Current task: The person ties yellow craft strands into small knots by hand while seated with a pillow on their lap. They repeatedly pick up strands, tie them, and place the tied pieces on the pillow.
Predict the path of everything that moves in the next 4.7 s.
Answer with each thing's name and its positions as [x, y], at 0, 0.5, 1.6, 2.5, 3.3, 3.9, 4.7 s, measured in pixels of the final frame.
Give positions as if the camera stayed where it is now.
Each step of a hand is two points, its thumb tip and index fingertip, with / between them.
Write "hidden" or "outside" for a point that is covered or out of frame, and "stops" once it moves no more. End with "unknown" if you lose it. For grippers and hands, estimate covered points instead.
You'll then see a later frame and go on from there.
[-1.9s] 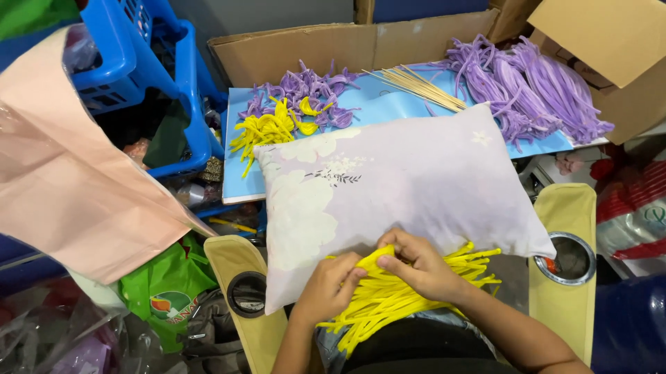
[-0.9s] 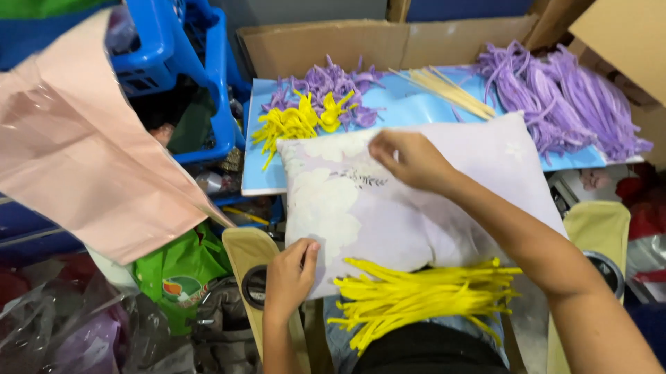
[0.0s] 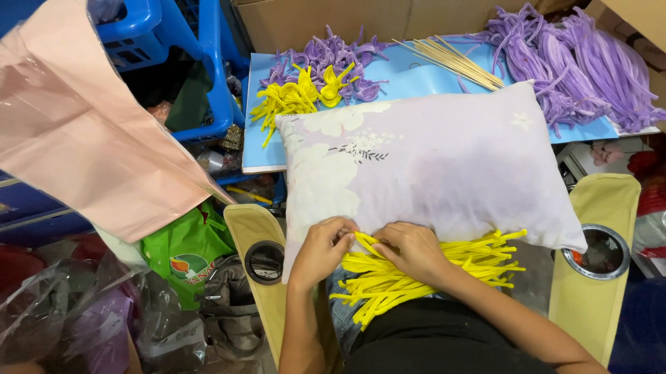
small bunch of yellow pipe cleaners: [377, 247] [408, 238] hidden [444, 156] [412, 209] [379, 263] [438, 242]
single yellow pipe cleaner: [377, 247] [407, 238] hidden [450, 155] [443, 147] [451, 152] [451, 152]
left hand: [351, 236]/[358, 231] [442, 296]/[446, 283] [441, 280]/[437, 252] [371, 160]/[383, 146] unknown
right hand: [376, 244]/[376, 242] [397, 216]/[392, 225] [647, 154]/[641, 155] [385, 171]/[384, 176] [398, 152]/[392, 135] [410, 276]/[408, 255] [450, 228]/[445, 224]

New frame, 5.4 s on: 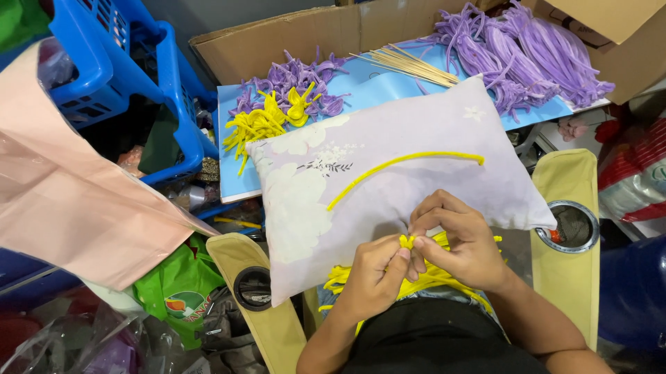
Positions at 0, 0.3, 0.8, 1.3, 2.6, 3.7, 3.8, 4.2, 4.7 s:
small bunch of yellow pipe cleaners: [406, 249] [405, 249] [403, 248] [375, 255] [320, 260] [344, 240] [335, 244] [403, 252] [396, 266]
left hand: [407, 248]/[416, 272] [407, 249]/[400, 269] [406, 248]/[419, 260] [356, 245]/[384, 251] [185, 280]/[204, 282] [236, 241]/[240, 250] [224, 250]/[243, 254] [396, 231]/[408, 245] [385, 230]/[398, 258]
right hand: [414, 236]/[414, 240] [412, 237]/[413, 241] [411, 241]/[403, 237] [378, 248]/[378, 255] [401, 250]/[409, 260] [434, 220]/[440, 246] [430, 224]/[437, 246] [409, 235]/[421, 256] [417, 234]/[410, 226]

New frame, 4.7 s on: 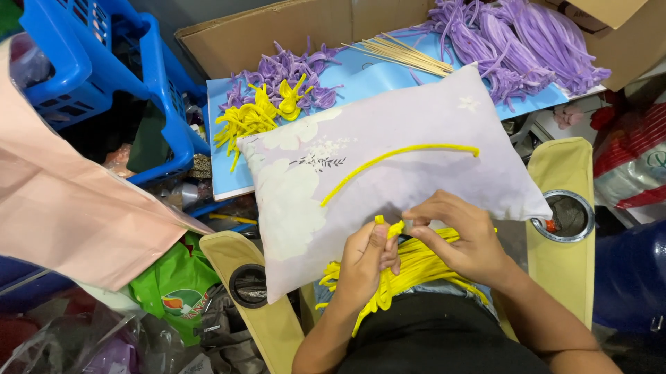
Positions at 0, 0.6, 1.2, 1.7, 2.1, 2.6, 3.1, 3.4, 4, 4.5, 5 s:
small bunch of yellow pipe cleaners: [389, 260] [389, 262] [396, 251] [398, 253] [398, 253] [391, 274] [386, 275] [383, 275] [380, 256] [336, 250] [356, 251]
left hand: [378, 223]/[392, 251] [379, 224]/[397, 249] [386, 235]/[399, 256] [395, 241]/[395, 262] [394, 242]/[398, 260] [395, 229]/[409, 259] [402, 237]/[416, 261] [405, 244]/[403, 273] [368, 218]/[390, 241] [260, 228]/[285, 238] [305, 220]/[326, 237]
right hand: [409, 226]/[403, 219] [397, 234]/[395, 231] [402, 239]/[405, 241] [406, 244]/[411, 248] [406, 245]/[411, 241] [409, 240]/[405, 241] [410, 232]/[408, 233] [407, 236]/[403, 232] [392, 221]/[383, 226] [369, 264]/[363, 270] [362, 252]/[350, 245]

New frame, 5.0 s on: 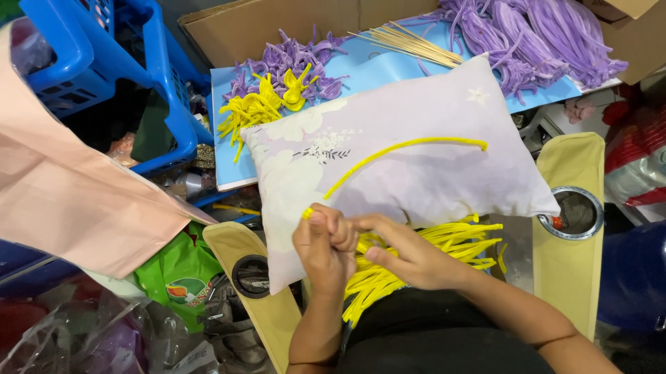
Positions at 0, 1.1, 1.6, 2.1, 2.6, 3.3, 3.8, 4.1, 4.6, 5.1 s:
small bunch of yellow pipe cleaners: [359, 244] [361, 272] [374, 222] [383, 204] [371, 217] [361, 244] [359, 243] [358, 238] [356, 246] [362, 245]
left hand: [308, 212]/[329, 229] [333, 197]/[336, 219] [356, 198]/[367, 209] [379, 197]/[408, 207] [364, 225]/[384, 229] [319, 212]/[323, 232] [305, 214]/[319, 245] [299, 216]/[316, 249] [286, 221]/[312, 254] [294, 217]/[314, 243]
right hand: [365, 246]/[353, 238] [358, 260]/[357, 265] [386, 234]/[378, 235] [390, 217]/[378, 207] [389, 229]/[377, 233] [367, 245]/[357, 247] [355, 250]/[362, 250] [355, 244]/[353, 243] [360, 246]/[357, 246] [360, 246]/[361, 241]

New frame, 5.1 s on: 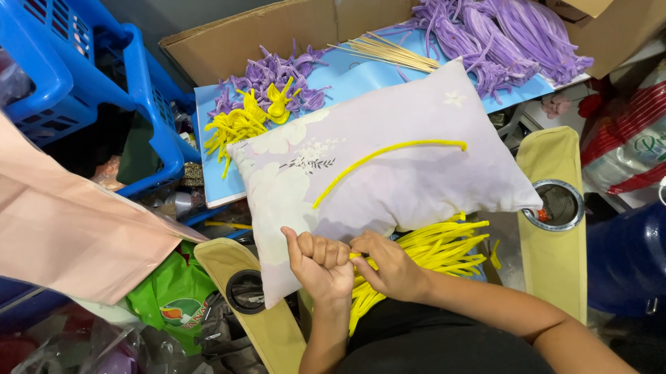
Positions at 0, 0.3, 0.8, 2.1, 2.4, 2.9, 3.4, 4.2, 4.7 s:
small bunch of yellow pipe cleaners: [353, 256] [344, 233] [408, 177] [378, 213] [379, 229] [355, 218] [348, 233] [359, 233] [360, 244]
single yellow pipe cleaner: [382, 151] [382, 151] [384, 148] [364, 217] [365, 224] [369, 215] [362, 218] [374, 218] [373, 230]
left hand: [284, 232]/[306, 256] [292, 225]/[320, 225] [320, 208]/[323, 205] [292, 237]/[297, 250] [283, 241]/[289, 254] [276, 243]/[263, 238] [256, 255]/[258, 244] [263, 255]/[271, 249] [260, 255]/[268, 254]
right hand: [351, 257]/[351, 252] [370, 229]/[367, 233] [429, 181]/[428, 188] [382, 217]/[366, 202] [378, 225]/[366, 215] [400, 218]/[381, 206] [456, 191]/[449, 193] [492, 193]/[474, 182] [508, 177]/[490, 187]

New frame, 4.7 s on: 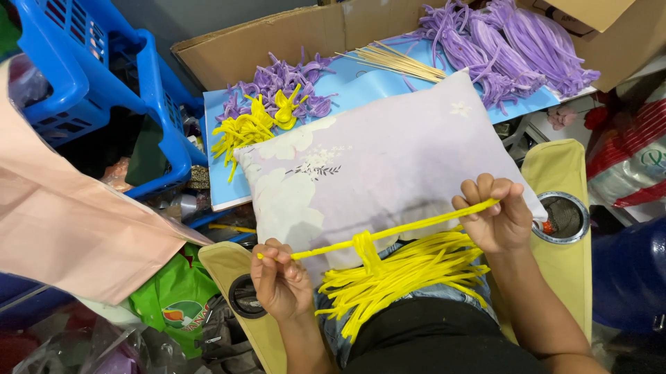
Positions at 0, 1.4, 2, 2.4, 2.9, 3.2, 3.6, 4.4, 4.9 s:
small bunch of yellow pipe cleaners: [366, 249] [408, 288] [387, 281] [383, 284] [384, 259] [385, 247] [372, 238] [372, 257] [381, 252]
single yellow pipe cleaner: [380, 235] [400, 280] [374, 256] [374, 256] [373, 251] [367, 214] [350, 205] [345, 229] [360, 222]
left hand: [267, 258]/[275, 256] [357, 237]/[370, 230] [362, 238]/[372, 223] [364, 237]/[375, 224] [362, 229]/[375, 223] [304, 223]/[318, 219] [274, 230]/[288, 227] [273, 240]/[289, 238] [298, 228]/[315, 229]
right hand: [515, 186]/[497, 195] [412, 216]/[400, 214] [376, 240]/[376, 237] [372, 240]/[373, 237] [372, 236]/[373, 236] [391, 231]/[370, 189] [356, 249]/[344, 234] [364, 268]/[365, 260] [375, 261]/[370, 257]

